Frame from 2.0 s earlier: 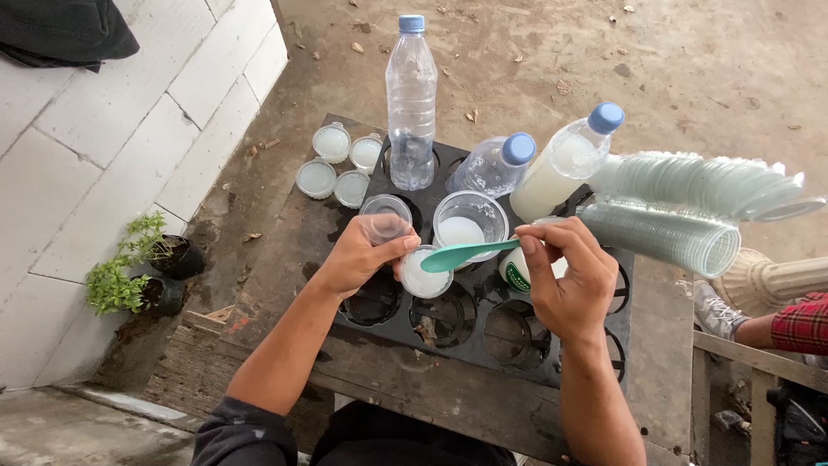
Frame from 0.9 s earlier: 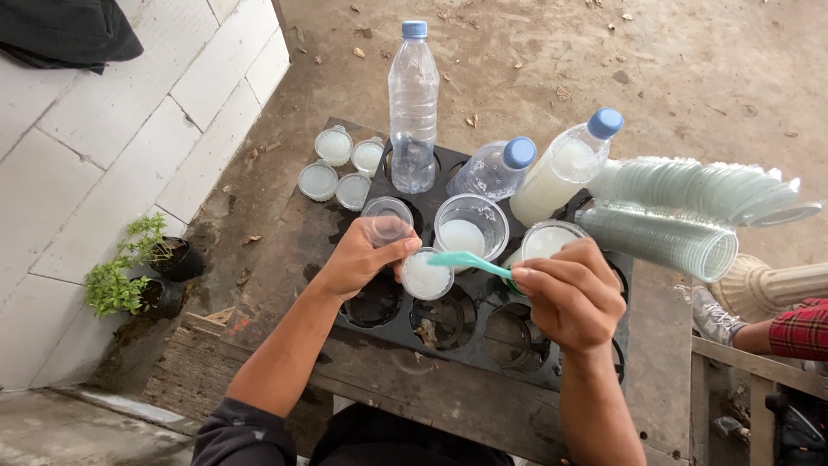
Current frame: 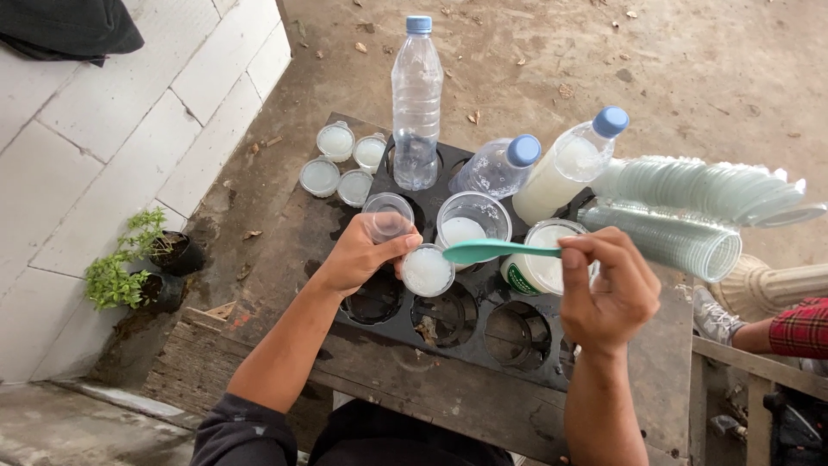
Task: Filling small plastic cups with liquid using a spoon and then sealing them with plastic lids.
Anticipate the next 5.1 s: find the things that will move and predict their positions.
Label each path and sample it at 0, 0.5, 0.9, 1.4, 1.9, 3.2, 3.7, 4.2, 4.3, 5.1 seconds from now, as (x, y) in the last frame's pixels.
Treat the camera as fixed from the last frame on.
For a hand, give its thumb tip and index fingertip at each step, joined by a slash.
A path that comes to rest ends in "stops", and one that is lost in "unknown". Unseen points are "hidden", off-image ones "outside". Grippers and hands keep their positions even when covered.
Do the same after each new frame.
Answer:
teal plastic spoon: (498, 249) (558, 314) (562, 322) (518, 295) (526, 314) stops
small clear cup with hinged lid: (427, 271) (422, 270) (424, 270) (423, 269) (424, 269) (440, 291) (449, 297) (455, 297) (460, 294) (468, 298)
left hand: (419, 239)/(418, 240) (414, 239)/(413, 247) (414, 238)/(412, 245) (414, 240)/(412, 241) (415, 236)/(413, 246) (434, 258)/(428, 266) (443, 268)/(434, 251) (437, 321)/(444, 272) (443, 333)/(454, 282) (463, 330)/(470, 299)
right hand: (565, 244)/(564, 242) (620, 339)/(622, 328) (607, 356)/(605, 347) (558, 319)/(555, 310) (541, 338)/(559, 336) (423, 310)/(455, 274) (434, 313)/(463, 279) (440, 316)/(470, 279) (440, 312)/(472, 283) (449, 309)/(482, 282)

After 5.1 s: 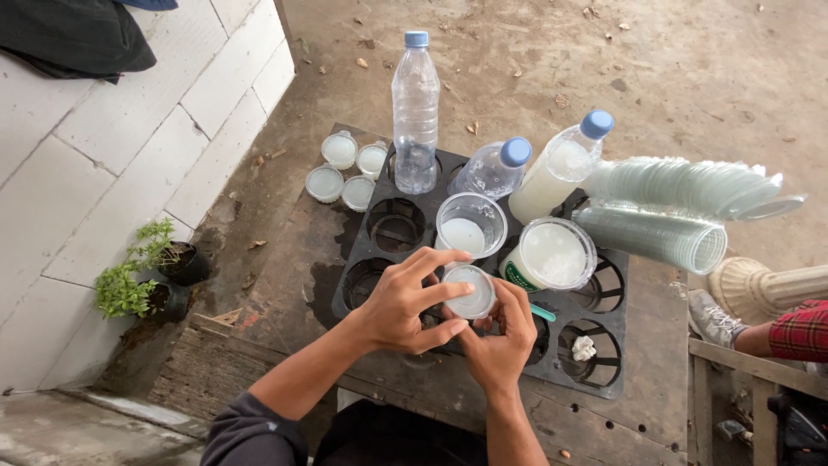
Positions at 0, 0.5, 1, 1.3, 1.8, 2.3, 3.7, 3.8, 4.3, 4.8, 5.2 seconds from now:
small clear cup with hinged lid: (467, 293) (474, 299) (485, 305) stops
left hand: (462, 321)/(468, 292) (481, 335)/(478, 295) (488, 331)/(491, 301) (489, 329)/(493, 302) (491, 337)/(489, 306) (487, 336)/(490, 308) (472, 291)/(456, 308) (471, 291)/(456, 308) stops
right hand: (449, 305)/(481, 279) (463, 303)/(496, 285) (471, 304)/(509, 294) (485, 305)/(514, 294) (500, 344)/(509, 296) (495, 325)/(505, 299) (500, 320)/(505, 301) stops

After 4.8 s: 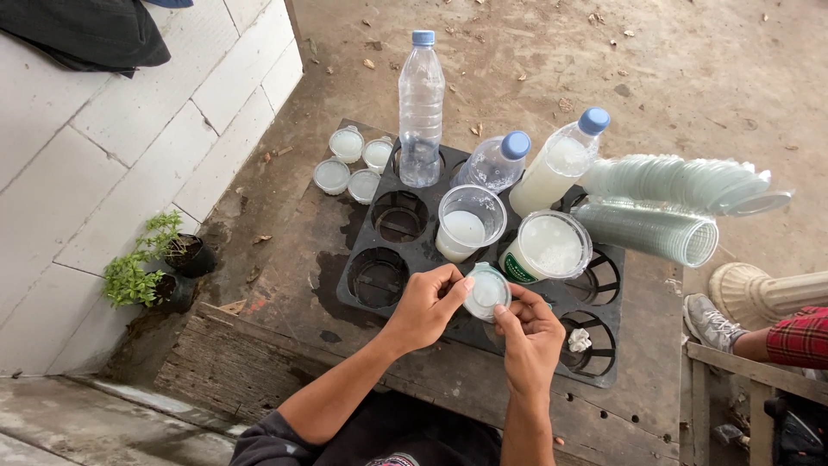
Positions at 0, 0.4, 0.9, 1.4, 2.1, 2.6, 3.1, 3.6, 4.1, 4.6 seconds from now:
right hand: (499, 305)/(504, 288) (494, 306)/(498, 288) (504, 300)/(505, 304) (504, 285)/(503, 304) (503, 276)/(498, 303) (497, 276)/(498, 305) (495, 292)/(498, 327) (492, 296)/(489, 333) (491, 295)/(494, 332) (501, 294)/(501, 325)

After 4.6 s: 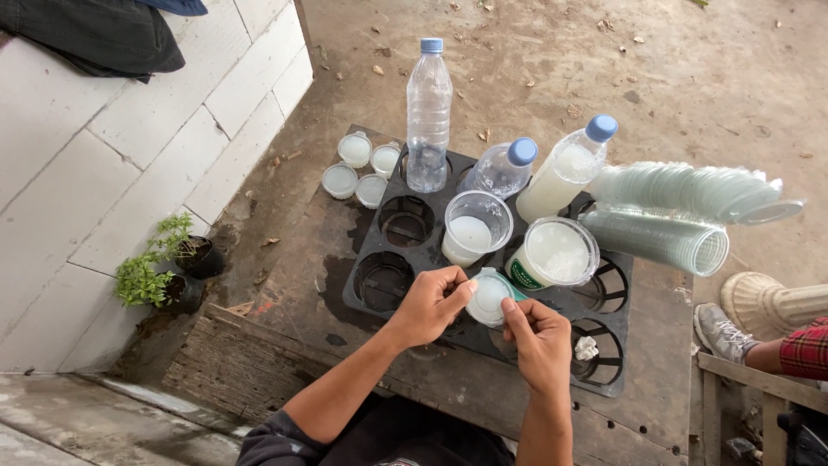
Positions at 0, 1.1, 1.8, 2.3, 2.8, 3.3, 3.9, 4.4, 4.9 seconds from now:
small clear cup with hinged lid: (490, 299) (490, 306) (495, 306) (498, 306) (432, 278) (324, 218) stops
left hand: (476, 283)/(458, 303) (479, 287)/(463, 306) (509, 334)/(503, 291) (513, 329)/(504, 297) (440, 303)/(437, 272) (330, 237)/(330, 216) (329, 233)/(328, 217) (344, 227)/(327, 212) (616, 332)/(609, 314)
right hand: (508, 300)/(507, 331) (502, 304)/(493, 308) (509, 303)/(498, 309) (513, 306)/(501, 312) (529, 322)/(520, 309) (542, 336)/(541, 322) (539, 338)/(541, 323) (603, 330)/(602, 329) (702, 259)/(714, 255)

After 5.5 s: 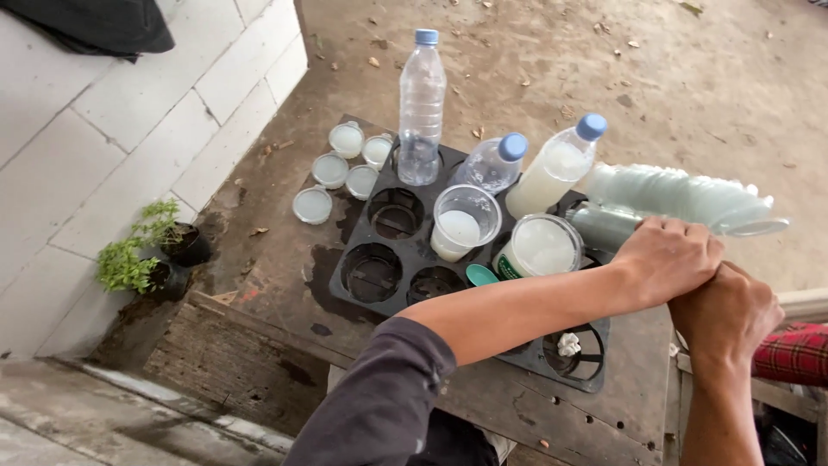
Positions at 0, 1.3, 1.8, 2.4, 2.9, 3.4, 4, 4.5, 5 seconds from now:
teal plastic spoon: (484, 276) (484, 276) (484, 276) (484, 276) (484, 276) (484, 276) (484, 276) (490, 289) (492, 296)
small clear cup with hinged lid: hidden hidden hidden (696, 296) (532, 255) (502, 240) (421, 205) (418, 214) (417, 219)
left hand: (698, 259)/(701, 248) (677, 260)/(691, 259) (672, 256)/(693, 256) (601, 332)/(614, 239) (503, 265)/(515, 226) (475, 242)/(481, 216) (400, 204)/(398, 190) (399, 203)/(400, 195) (397, 207)/(401, 201)

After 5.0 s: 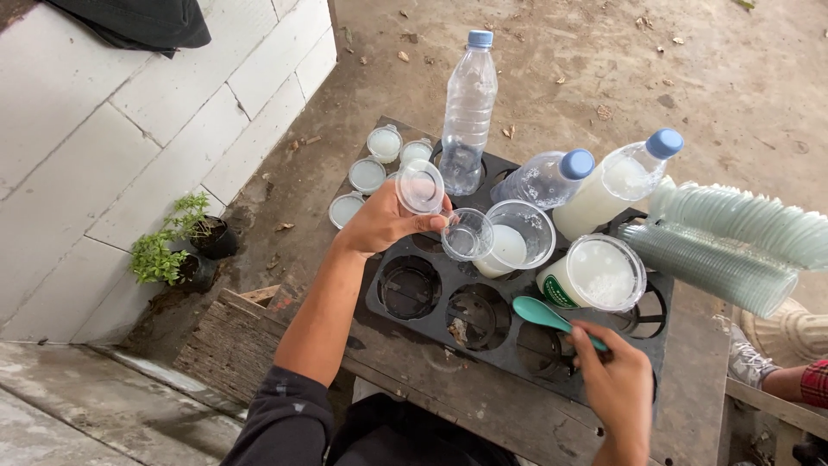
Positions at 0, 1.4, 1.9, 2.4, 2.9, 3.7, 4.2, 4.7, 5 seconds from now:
teal plastic spoon: (554, 321) (544, 224) (546, 234) (575, 225) (596, 214) (595, 201) (553, 213) stops
small clear cup with hinged lid: (467, 234) (471, 243) (470, 246) (475, 247) (483, 256) (479, 240) (468, 233) stops
left hand: (447, 222)/(450, 214) (456, 228)/(459, 217) (456, 231)/(459, 218) (458, 233)/(461, 220) (468, 239)/(472, 226) (462, 226)/(467, 215) (452, 212)/(457, 208) (444, 208)/(451, 208) (441, 214)/(452, 212)
right hand: (576, 332)/(570, 328) (536, 234)/(538, 235) (548, 231)/(546, 231) (594, 223)/(584, 222) (613, 227)/(595, 232) (623, 222)/(616, 224) (556, 237)/(556, 232) (562, 232)/(562, 230) (564, 230)/(566, 227)

